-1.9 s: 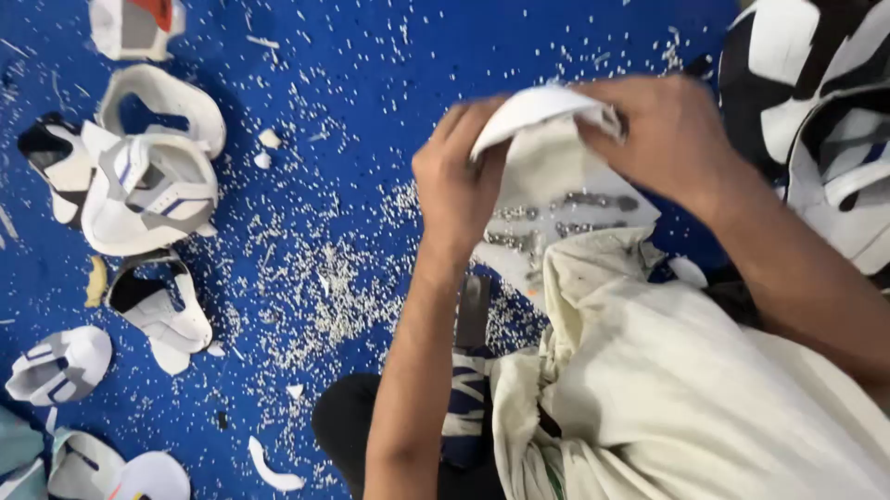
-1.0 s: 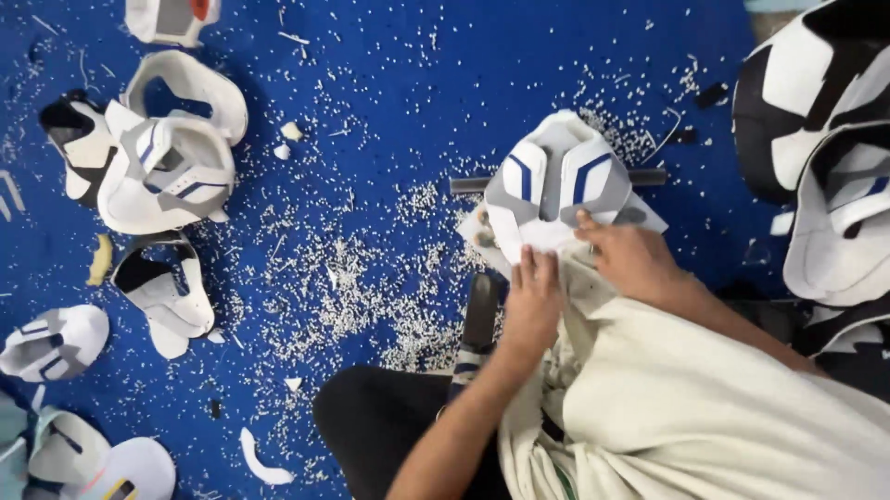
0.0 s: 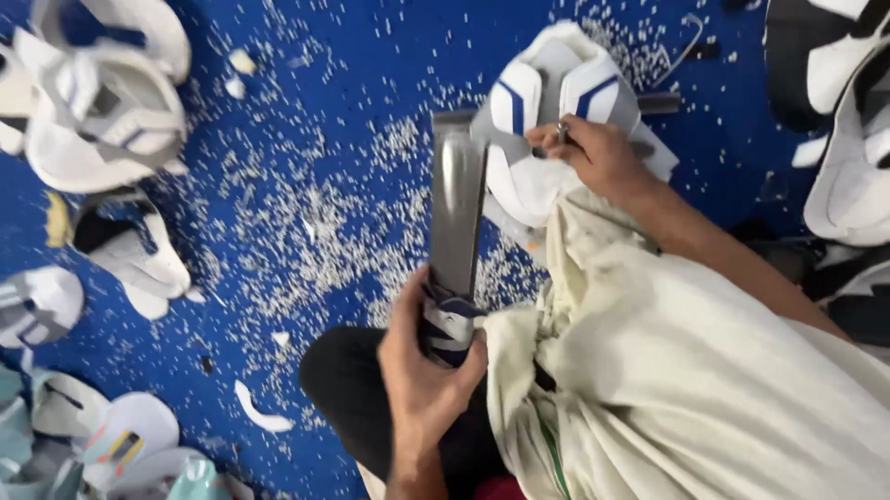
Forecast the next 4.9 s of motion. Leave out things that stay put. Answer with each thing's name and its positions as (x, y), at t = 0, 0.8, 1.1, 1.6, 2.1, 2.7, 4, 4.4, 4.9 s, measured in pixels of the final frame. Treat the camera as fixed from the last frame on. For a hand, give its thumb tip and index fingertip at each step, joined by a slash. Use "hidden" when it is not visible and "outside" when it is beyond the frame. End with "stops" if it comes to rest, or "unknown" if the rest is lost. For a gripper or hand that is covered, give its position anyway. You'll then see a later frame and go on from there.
flat metal bar with cloth-wrapped handle: (455, 250) (448, 250) (503, 283) (510, 279) (509, 240) (545, 165) (447, 252) (509, 205) (360, 423)
small metal hole punch: (562, 133) (573, 111) (566, 140) (574, 117) (573, 106) hidden (533, 116) (532, 111) (532, 106)
left hand: (479, 334)/(423, 268) (522, 297)/(467, 280) (535, 277)/(514, 270) (536, 262)/(512, 251) (539, 260)/(514, 253) (548, 233)/(517, 222) (509, 305)/(475, 292) (522, 269)/(489, 252) (515, 354)/(456, 326)
right hand: (554, 146)/(552, 143) (565, 112)/(559, 121) (567, 145)/(545, 135) (567, 121)/(560, 122) (570, 109)/(558, 105) (573, 101)/(563, 95) (522, 121)/(517, 122) (534, 158)/(514, 147) (522, 105)/(521, 111)

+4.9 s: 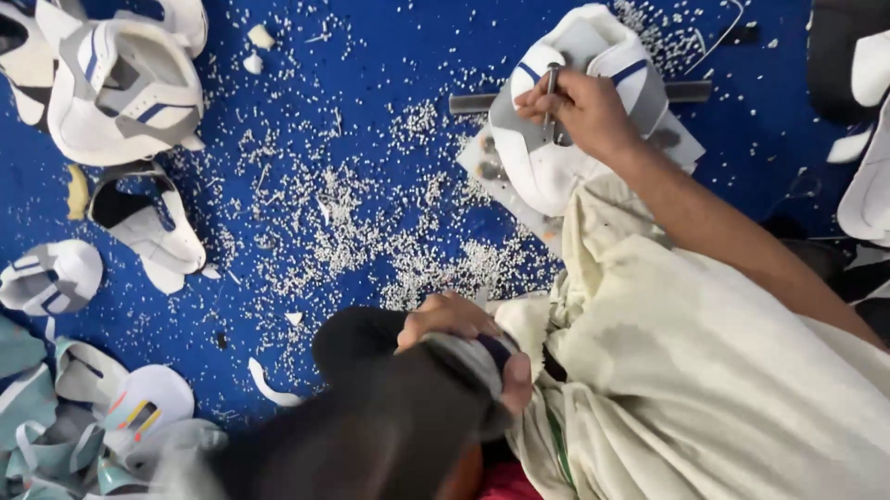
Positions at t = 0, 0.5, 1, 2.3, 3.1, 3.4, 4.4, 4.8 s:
white and grey shoe upper with blue stripes: (573, 108) (573, 108) (573, 108) (573, 108) (587, 102) outside outside outside
black and white shoe upper: (852, 58) (852, 58) (852, 58) (852, 58) outside outside (607, 199) (623, 110)
flat metal bar with cloth-wrapped handle: (369, 424) (483, 232) (487, 206) (407, 413) (502, 314) stops
small metal hole punch: (549, 97) (549, 87) (558, 67) (548, 40) outside outside hidden hidden
left hand: (528, 357)/(468, 327) (535, 281)/(484, 264) (536, 270)/(495, 264) (544, 273)/(477, 252) (511, 142)/(482, 127) (465, 55)/(450, 47) (528, 224)/(539, 182) (531, 131)/(562, 80)
right hand: (540, 96)/(539, 103) (538, 78)/(534, 84) (549, 58)/(540, 64) (529, 51)/(538, 51) outside outside (847, 113)/(818, 59) (643, 133)/(636, 63)

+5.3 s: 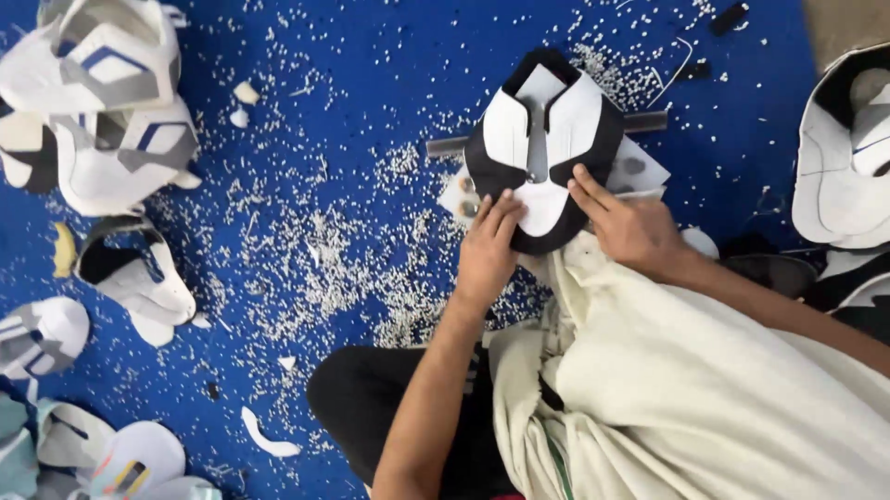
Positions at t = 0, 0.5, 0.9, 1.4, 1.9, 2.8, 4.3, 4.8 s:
flat metal bar with cloth-wrapped handle: (476, 364) (476, 364) (474, 309) (418, 291) (475, 265) (445, 311) (486, 247) (484, 245)
small metal hole punch: hidden (590, 201) (550, 159) (543, 156) (559, 138) (552, 126) (573, 80) (592, 59)
left hand: (511, 241)/(526, 211) (533, 264)/(536, 232) (486, 351)/(445, 310) (484, 373)/(426, 320) (513, 311)/(487, 301) (525, 321)/(488, 310) (523, 302)/(490, 290) (517, 287)/(492, 273)
right hand: (601, 221)/(572, 186) (590, 200)/(570, 180) (542, 156)/(541, 159) (539, 165)/(532, 165) (545, 156)/(537, 157) (543, 128)/(538, 135) (571, 63)/(559, 78) (581, 62)/(571, 74)

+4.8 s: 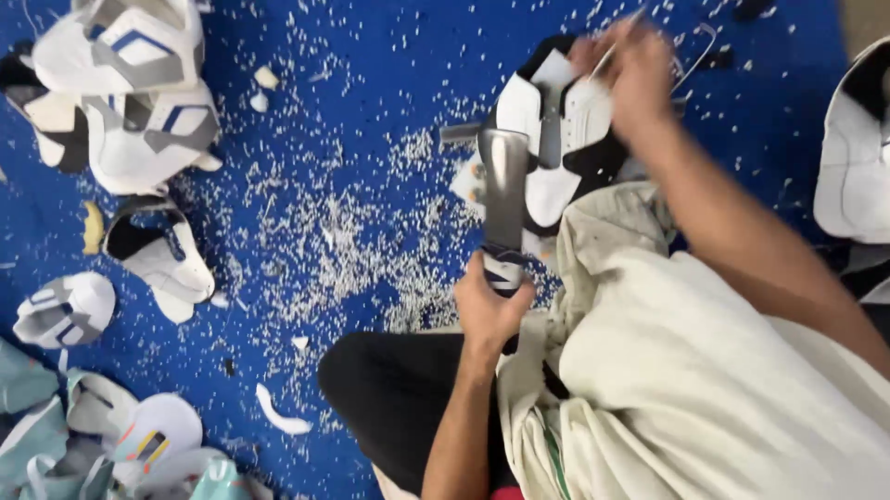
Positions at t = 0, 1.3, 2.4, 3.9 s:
flat metal bar with cloth-wrapped handle: (505, 215) (441, 384) (514, 205) (488, 293)
small metal hole punch: (616, 46) (534, 130) hidden (729, 78)
left hand: (527, 273)/(503, 259) (472, 290)/(479, 297) (519, 270)/(496, 259) (490, 326)/(456, 295)
right hand: (605, 48)/(593, 60) (523, 145)/(518, 144) (529, 135)/(524, 135) (728, 87)/(715, 75)

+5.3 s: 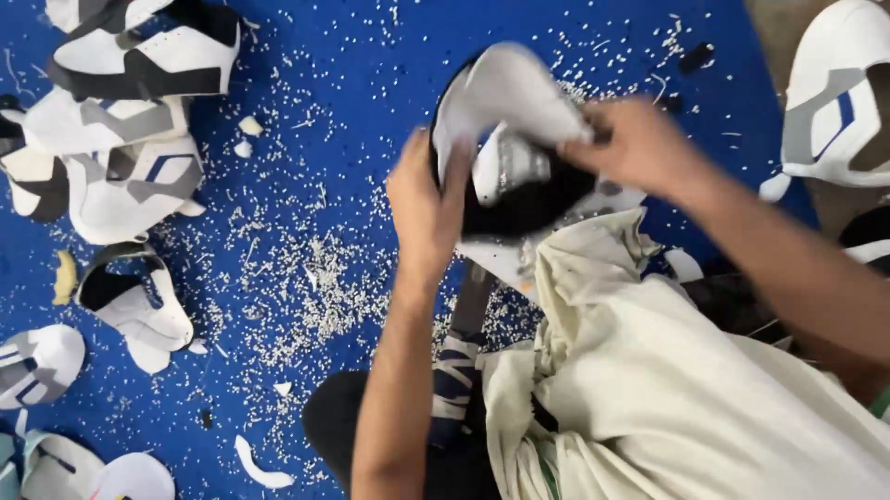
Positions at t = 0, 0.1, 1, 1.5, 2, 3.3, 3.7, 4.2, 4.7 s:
black and white shoe upper: (509, 139) (530, 96) (530, 178) stops
flat metal bar with cloth-wrapped handle: (460, 347) (460, 347) (460, 347) (470, 334) (426, 314) (465, 276) (507, 258) stops
small metal hole punch: (595, 129) (591, 133) (556, 164) (540, 178) (531, 194) (544, 150) (557, 151) (549, 135) (562, 120)
left hand: (469, 148)/(450, 129) (477, 100)/(468, 70) (536, 275)/(531, 243) (486, 370)/(446, 335) (494, 413)/(434, 348) (520, 328)/(487, 315) (530, 313)/(502, 296) stops
right hand: (564, 148)/(573, 127) (564, 100)/(568, 75) (578, 226)/(557, 210) (532, 180)/(531, 181) (527, 203)/(517, 197) (538, 148)/(534, 156) (549, 158)/(547, 161) (545, 138)/(536, 144) (555, 123)/(545, 133)

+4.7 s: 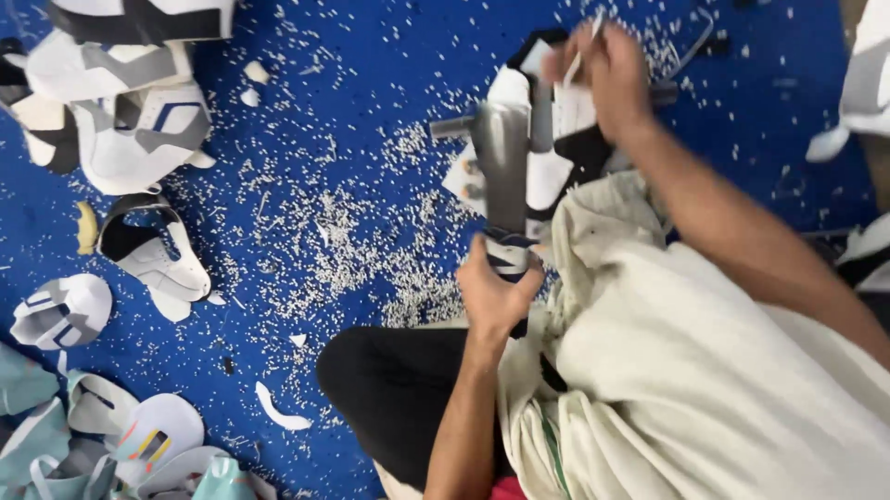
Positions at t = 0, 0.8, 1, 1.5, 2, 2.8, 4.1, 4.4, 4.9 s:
black and white shoe upper: (549, 125) (549, 125) (549, 125) (549, 125) (549, 125) (549, 125) (549, 125) (549, 125) (537, 78)
flat metal bar with cloth-wrapped handle: (506, 201) (454, 232) (407, 298) (472, 222) (441, 326) (465, 205) (452, 281) (480, 246) (487, 305)
small metal hole punch: (584, 49) (529, 107) (520, 113) (525, 99) (514, 119) (527, 70) (513, 67) (626, 12) (624, 61)
left hand: (538, 260)/(508, 243) (503, 287)/(477, 279) (500, 339)/(454, 324) (509, 277)/(482, 265) (510, 280)/(479, 268) (515, 272)/(480, 261) (498, 247)/(478, 236) (492, 310)/(459, 300) (500, 94)/(467, 76)
right hand: (575, 52)/(563, 65) (529, 102)/(524, 101) (509, 117)/(503, 117) (514, 109)/(504, 111) (515, 125)/(503, 119) (517, 73)/(512, 79) (506, 77)/(504, 70) outside (607, 65)/(606, 57)

